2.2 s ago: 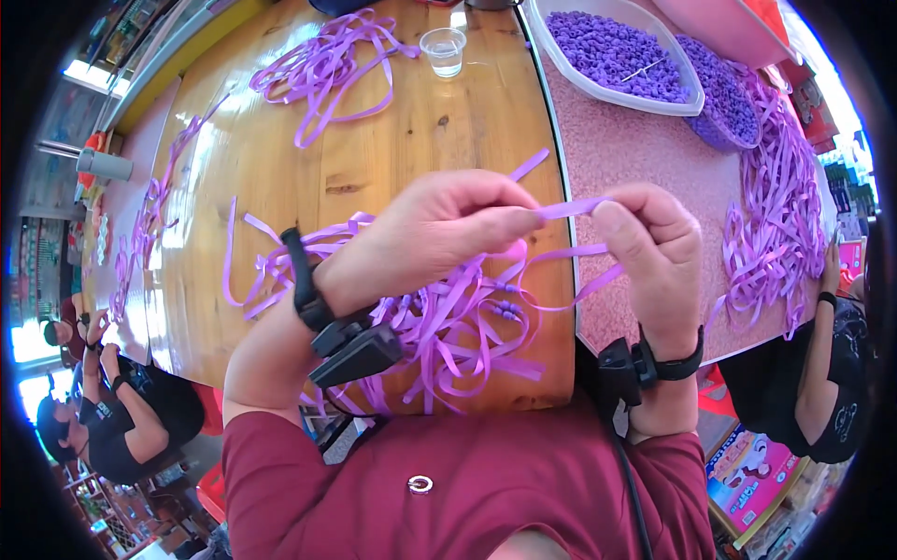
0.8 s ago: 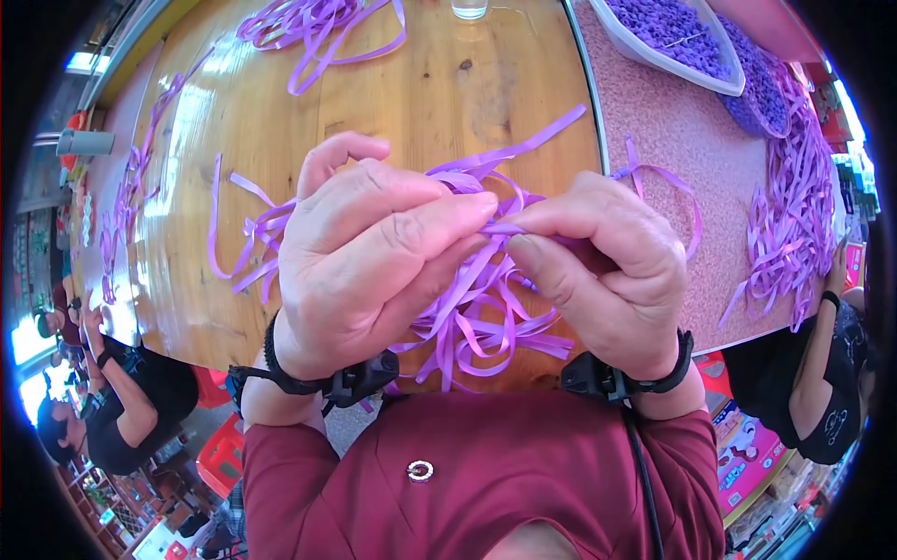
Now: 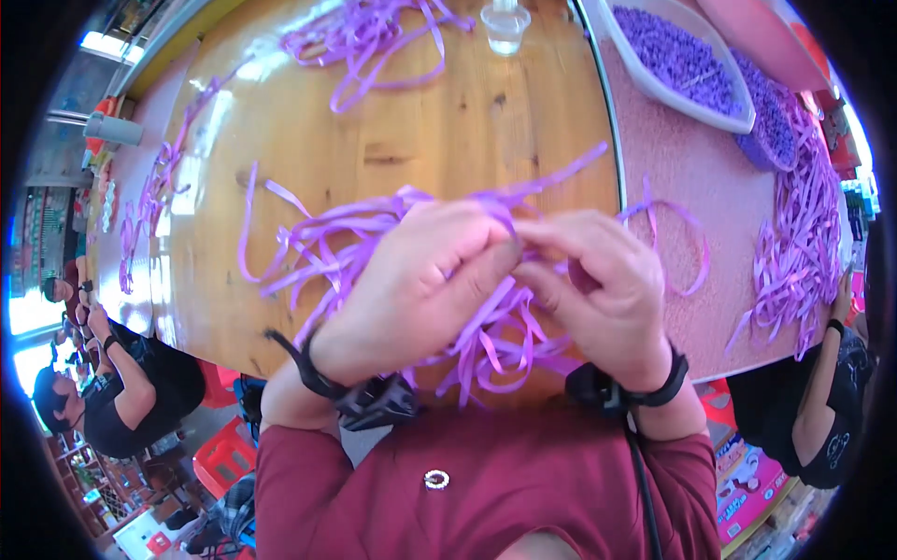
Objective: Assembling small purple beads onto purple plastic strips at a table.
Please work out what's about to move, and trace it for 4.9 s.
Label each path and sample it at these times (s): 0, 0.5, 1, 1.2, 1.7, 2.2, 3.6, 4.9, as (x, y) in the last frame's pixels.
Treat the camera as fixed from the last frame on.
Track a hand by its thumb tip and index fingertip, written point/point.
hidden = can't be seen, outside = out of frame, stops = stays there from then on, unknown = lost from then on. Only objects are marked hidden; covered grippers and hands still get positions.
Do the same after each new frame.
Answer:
purple ribbon strip with beads: (513, 235) (523, 267) (517, 262) (528, 262) (542, 267) (541, 270) (543, 398) (506, 290)
left hand: (506, 262)/(503, 262) (514, 273)/(519, 262) (509, 279)/(512, 254) (503, 272)/(510, 249) (519, 260)/(534, 243) (504, 270)/(509, 261) (622, 390)/(630, 281) (471, 299)/(471, 278)
right hand: (528, 269)/(527, 239) (538, 277)/(538, 260) (540, 270)/(537, 252) (543, 263)/(545, 248) (560, 258)/(562, 252) (543, 275)/(547, 259) (706, 394)/(692, 363) (538, 301)/(531, 264)

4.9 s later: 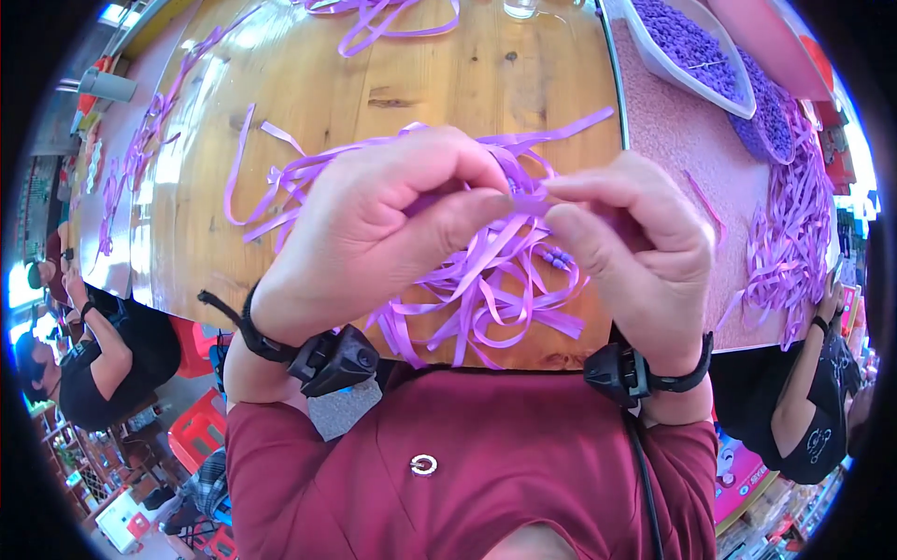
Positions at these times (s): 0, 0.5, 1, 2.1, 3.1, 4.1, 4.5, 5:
purple ribbon strip with beads: (530, 204) (502, 175) (503, 188) (480, 174) (482, 188) (494, 201) (485, 197) (516, 181)
left hand: (492, 211)/(492, 192) (481, 192)/(485, 149) (467, 169)/(476, 139) (472, 210)/(477, 197) (478, 201)/(478, 181) (475, 201)/(484, 187) (448, 188)/(462, 179) (414, 174)/(426, 160)
right hand: (562, 219)/(557, 179) (511, 202)/(502, 144) (519, 202)/(523, 181) (503, 205)/(501, 175) (515, 207)/(499, 178) (514, 205)/(518, 186) (506, 218)/(512, 194) (552, 212)/(563, 194)

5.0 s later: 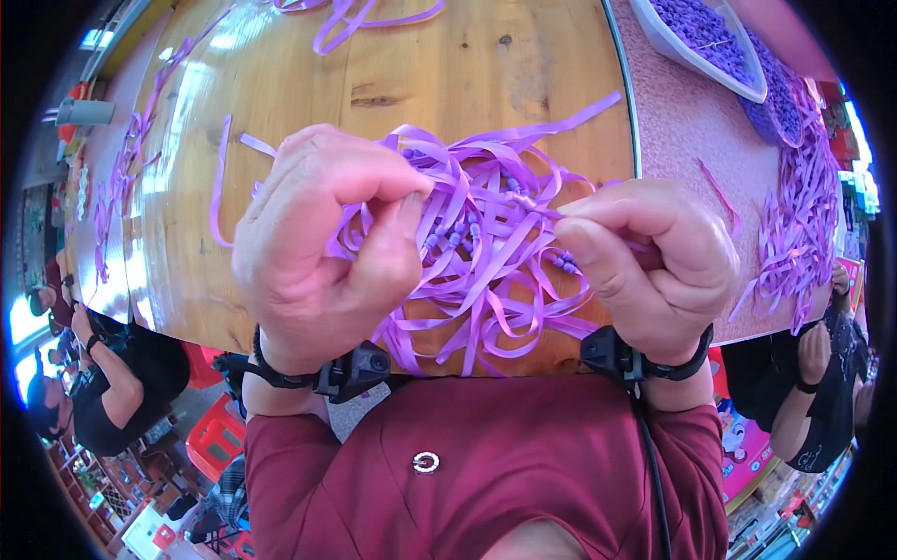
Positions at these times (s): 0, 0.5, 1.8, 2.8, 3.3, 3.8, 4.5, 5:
purple ribbon strip with beads: (524, 204) (491, 336) (661, 328) (444, 208) (479, 214) (546, 273) (615, 225) (606, 219)
left hand: (403, 198)/(415, 186) (453, 342)/(459, 325) (642, 348)/(661, 303) (109, 289)/(116, 255) (122, 271)/(127, 251) (138, 254)/(140, 231) (602, 227)/(573, 174) (586, 240)/(578, 201)
right hand: (565, 237)/(579, 218) (513, 348)/(519, 337) (703, 337)/(685, 302) (809, 258)/(803, 248) (806, 256)/(801, 230) (823, 269)/(828, 253) (645, 256)/(648, 197) (631, 240)/(629, 204)

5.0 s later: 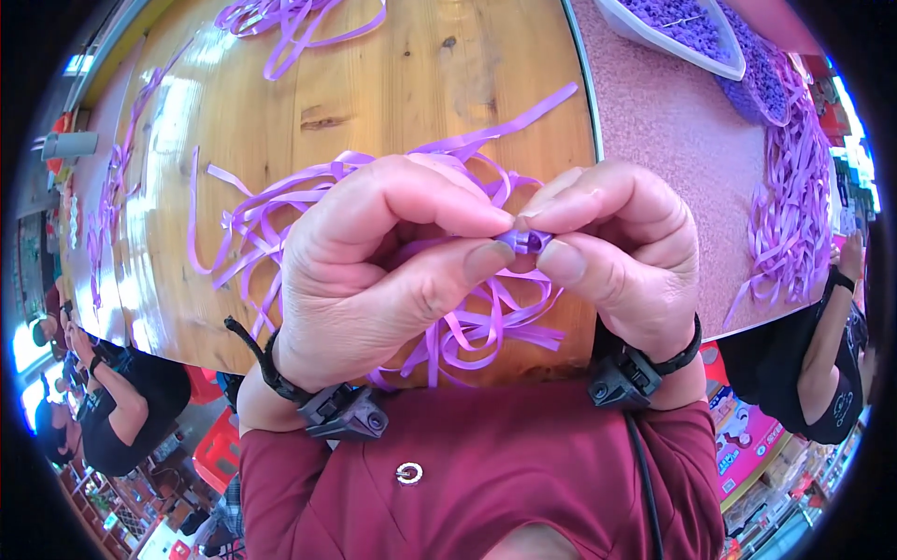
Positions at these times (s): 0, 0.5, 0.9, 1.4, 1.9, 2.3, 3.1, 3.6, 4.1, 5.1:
purple ribbon strip with beads: (523, 241) (512, 243) (509, 232) (510, 229) (507, 222) (520, 235) (524, 234) (519, 233) (519, 235) (519, 241)
left hand: (501, 267)/(486, 225) (479, 241)/(486, 230) (479, 244)/(487, 222) (483, 242)/(486, 221) (482, 239)/(477, 212) (499, 254)/(495, 223) (499, 250)/(510, 215) (503, 244)/(504, 201) (498, 253)/(505, 230) (508, 238)/(501, 252)
right hand: (554, 262)/(551, 220) (528, 264)/(528, 234) (523, 253)/(521, 223) (523, 256)/(515, 218) (520, 264)/(515, 208) (518, 245)/(529, 232) (559, 203)/(525, 253) (554, 207)/(528, 254) (542, 211)/(524, 239) (542, 208)/(515, 253)

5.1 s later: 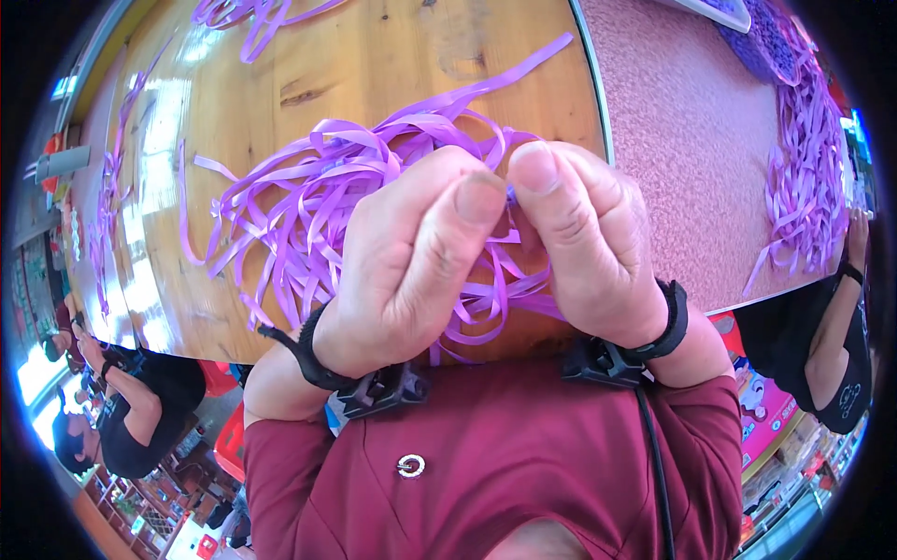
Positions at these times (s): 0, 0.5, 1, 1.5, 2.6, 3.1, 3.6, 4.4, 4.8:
purple ribbon strip with beads: (510, 196) (511, 217) (506, 236) (504, 224) (503, 186) hidden hidden hidden hidden
purple ribbon strip with beads: (182, 227) (182, 227) (182, 227) (182, 227) (182, 227) (182, 227) (182, 227) (184, 238) (113, 289)
left hand: (495, 192)/(493, 211) (524, 215)/(485, 197) (512, 306)/(494, 226) (515, 234)/(485, 207) (483, 241)/(488, 213) unknown
right hand: (533, 153)/(508, 211) (566, 166)/(541, 270) (570, 165)/(551, 293) (553, 158)/(532, 267) (560, 140)/(546, 154) (532, 104)/(513, 54) (475, 191)/(476, 157) (487, 147)/(490, 142) (421, 165)/(412, 67)

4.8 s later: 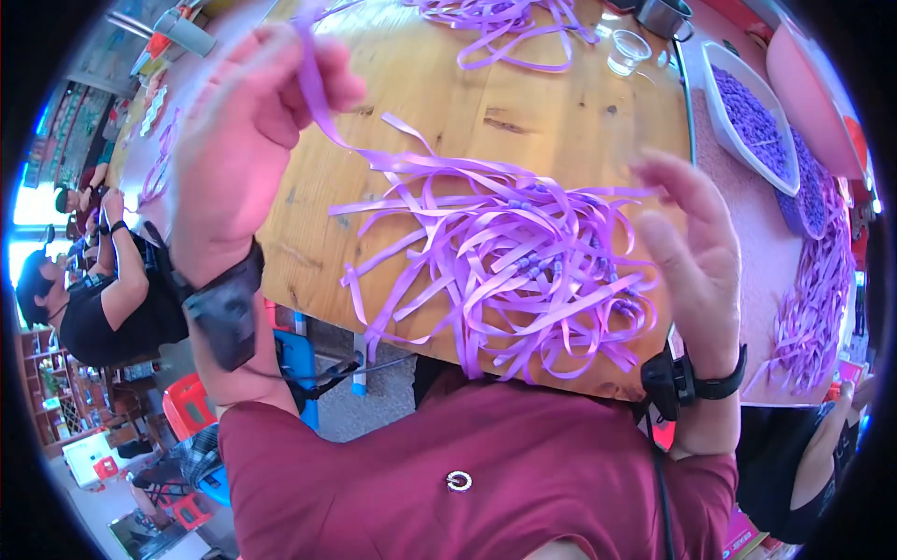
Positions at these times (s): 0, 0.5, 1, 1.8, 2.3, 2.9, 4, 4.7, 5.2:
purple ribbon strip with beads: (343, 144) (529, 114) (617, 229) (698, 220) (712, 204) (714, 194) (677, 241) (656, 230) (654, 224)
right hand: (636, 220)/(646, 166) (677, 228)/(647, 206) (757, 324)/(747, 244) (723, 243)/(695, 196) (723, 220)/(713, 212) (727, 202)/(719, 197) (678, 245)/(690, 211) (675, 240)/(692, 224) (654, 245)/(664, 235)

